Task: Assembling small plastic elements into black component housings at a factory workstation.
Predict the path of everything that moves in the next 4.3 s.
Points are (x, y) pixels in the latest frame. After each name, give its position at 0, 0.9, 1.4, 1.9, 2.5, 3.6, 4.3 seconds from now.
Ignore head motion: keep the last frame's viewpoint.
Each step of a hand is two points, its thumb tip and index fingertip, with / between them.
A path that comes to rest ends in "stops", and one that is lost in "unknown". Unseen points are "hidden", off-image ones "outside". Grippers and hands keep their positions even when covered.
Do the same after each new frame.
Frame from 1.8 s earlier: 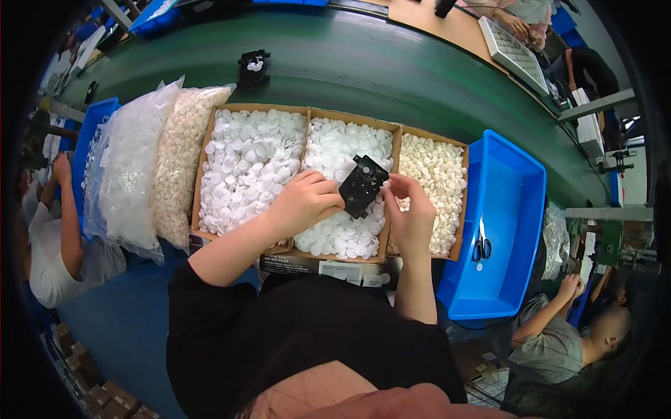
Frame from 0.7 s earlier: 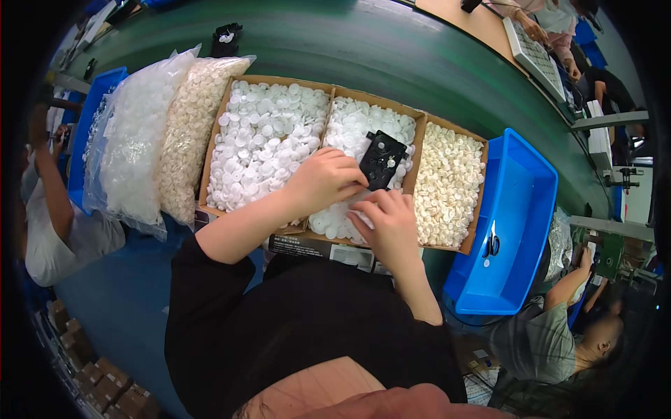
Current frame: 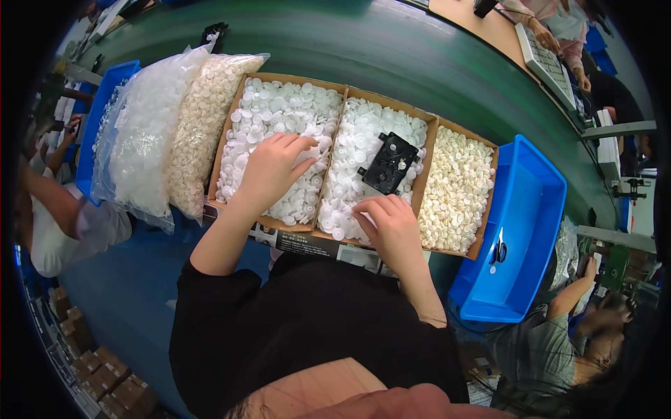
black plastic housing: (390, 163) (390, 163) (390, 163) (390, 163) (404, 178) (177, 36) (177, 36)
white plastic gear: hidden (392, 152) (391, 162) (394, 176) (391, 174) hidden hidden
left hand: (313, 161)/(314, 149) (386, 158)/(392, 146) (389, 168)/(396, 159) (388, 182)/(399, 174) (378, 203)/(412, 151) (384, 93)/(379, 69) (385, 98)/(382, 74)
right hand: (361, 217)/(363, 210) (398, 183)/(401, 172) (396, 194)/(399, 187) (399, 203)/(402, 195) (431, 205)/(437, 204) (422, 202)/(428, 202) (421, 208)/(427, 207)

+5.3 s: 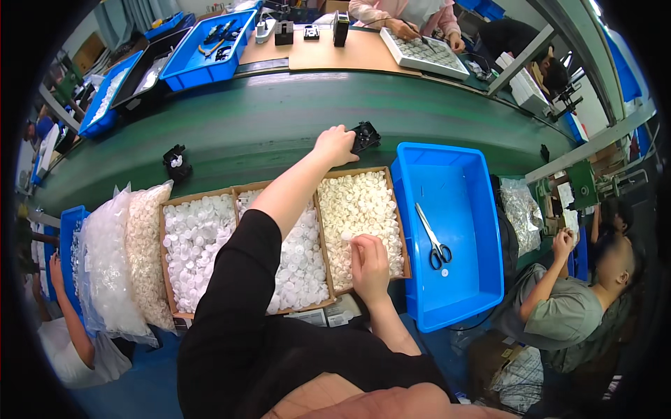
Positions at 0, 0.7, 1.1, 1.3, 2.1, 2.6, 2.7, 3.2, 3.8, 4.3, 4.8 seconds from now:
black plastic housing: (363, 137) (267, 238) (269, 238) (272, 237) (273, 233) (273, 233) (273, 233) (273, 233) (273, 233) (273, 233) (279, 234)
white plastic gear: hidden hidden hidden hidden hidden (304, 232) (297, 234) (290, 230) (289, 227) (291, 230) hidden
white plastic gear: hidden hidden hidden hidden hidden hidden (236, 236) (248, 228) (278, 219) (277, 214) (281, 219)
left hand: (356, 161)/(349, 144) (272, 259)/(273, 224) (277, 260)/(276, 225) (277, 260)/(276, 224) (234, 257)/(233, 245) (232, 254)/(232, 248) (231, 250)/(232, 245) (242, 236)/(244, 226) (277, 223)/(278, 213) (275, 216)/(277, 208) (279, 221)/(281, 213)
right hand: (355, 246)/(357, 241) (337, 243)/(333, 233) (298, 240)/(297, 234) (298, 240)/(298, 234) (292, 259)/(292, 256) (310, 236)/(313, 232) (303, 236)/(306, 232) (294, 230)/(299, 227) (293, 225)/(298, 220) (293, 228)/(296, 221) (291, 237)/(294, 224)

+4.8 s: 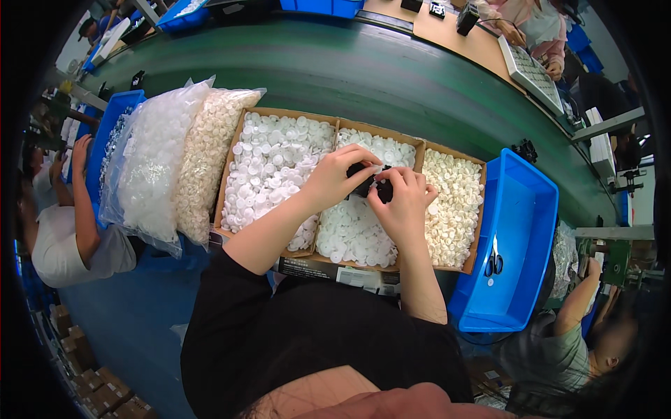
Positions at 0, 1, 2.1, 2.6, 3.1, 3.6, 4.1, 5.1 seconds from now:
black plastic housing: (373, 182) (372, 181) (374, 182) (383, 178) (146, 89) stops
black plastic housing: (524, 151) (524, 151) (524, 151) (524, 151) (524, 151) (411, 127) (375, 174) (374, 176)
left hand: (373, 170)/(377, 163) (373, 169)/(377, 161) (378, 181)/(382, 176) (373, 198)/(396, 160) (397, 109)/(394, 77) (394, 151)/(411, 97) (358, 198)/(369, 157) (306, 198)/(309, 184)
right hand: (376, 191)/(384, 179) (378, 193)/(380, 176) (394, 207)/(393, 191) (431, 200)/(435, 191) (424, 206)/(432, 203) (429, 203)/(437, 197) (389, 195)/(394, 180) (353, 212)/(356, 208)

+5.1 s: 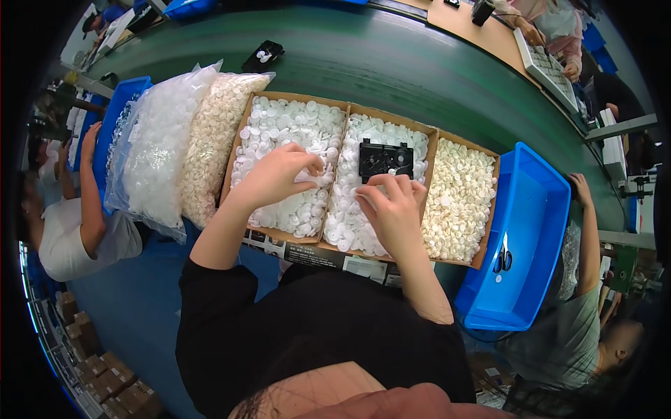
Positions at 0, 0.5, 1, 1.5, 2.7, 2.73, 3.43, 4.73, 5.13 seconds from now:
black plastic housing: (386, 162) (386, 162) (386, 162) (391, 168) (197, 56) stops
white plastic gear: hidden (331, 154) (391, 159) (387, 165) hidden hidden hidden hidden hidden
left hand: (315, 184)/(318, 169) (324, 166)/(329, 157) (392, 161)/(401, 149) (388, 176)/(405, 147) (387, 87)/(371, 73) (387, 86)/(371, 74) (389, 84)/(377, 85) stops
right hand: (363, 200)/(365, 195) (397, 171)/(401, 166) (403, 182)/(406, 171) (428, 190)/(431, 179) (440, 191)/(446, 186) (440, 191)/(446, 186) (451, 189)/(448, 184) (463, 196)/(456, 185) (456, 187)/(456, 183)

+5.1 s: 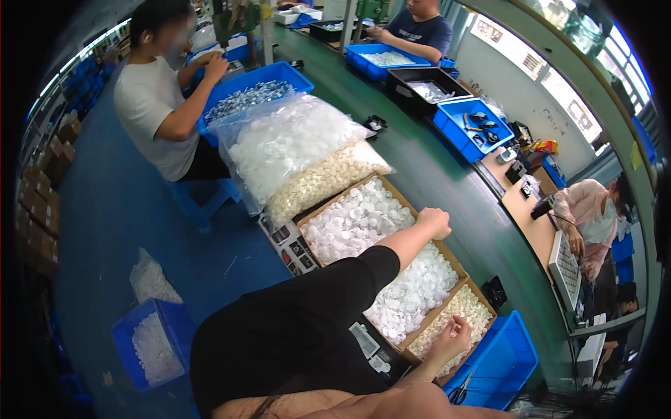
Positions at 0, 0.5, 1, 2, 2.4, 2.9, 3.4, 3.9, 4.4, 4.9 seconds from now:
black plastic housing: (494, 292) (494, 292) (494, 292) (440, 276) (435, 274) (430, 277) (424, 278) (424, 277) (419, 279) (418, 281)
left hand: (449, 229)/(441, 224) (444, 224)/(436, 220) (457, 248)/(472, 234) (396, 289)/(425, 269) (398, 293)/(428, 273) stops
right hand: (455, 322)/(456, 319) (445, 322)/(449, 317) (452, 328)/(459, 318) (450, 324)/(458, 322) (453, 324)/(459, 325) (458, 319)/(464, 318) (455, 317)/(462, 316) (410, 302)/(417, 293) stops

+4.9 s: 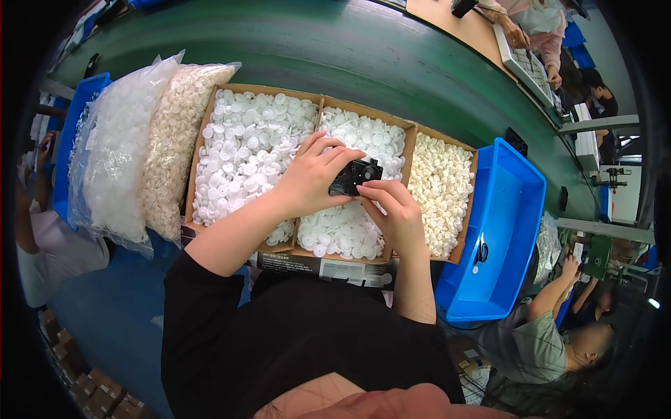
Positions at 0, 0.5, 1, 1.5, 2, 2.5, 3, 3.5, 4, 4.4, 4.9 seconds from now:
white plastic gear: hidden hidden hidden (287, 141) (281, 143) (351, 133) (357, 154) (359, 155) (358, 156) (360, 170) (362, 172)
white plastic gear: hidden hidden hidden hidden hidden hidden (411, 183) (390, 182) (355, 184) (352, 184) hidden
right hand: (364, 200)/(365, 188) (363, 196)/(369, 177) (435, 192)/(440, 187) (432, 193)/(439, 186) (437, 193)/(440, 189) (437, 196)/(440, 191) (417, 186)/(422, 182) (402, 187)/(407, 183) (363, 189)/(365, 180) (381, 188)/(383, 179) (399, 196)/(403, 190)

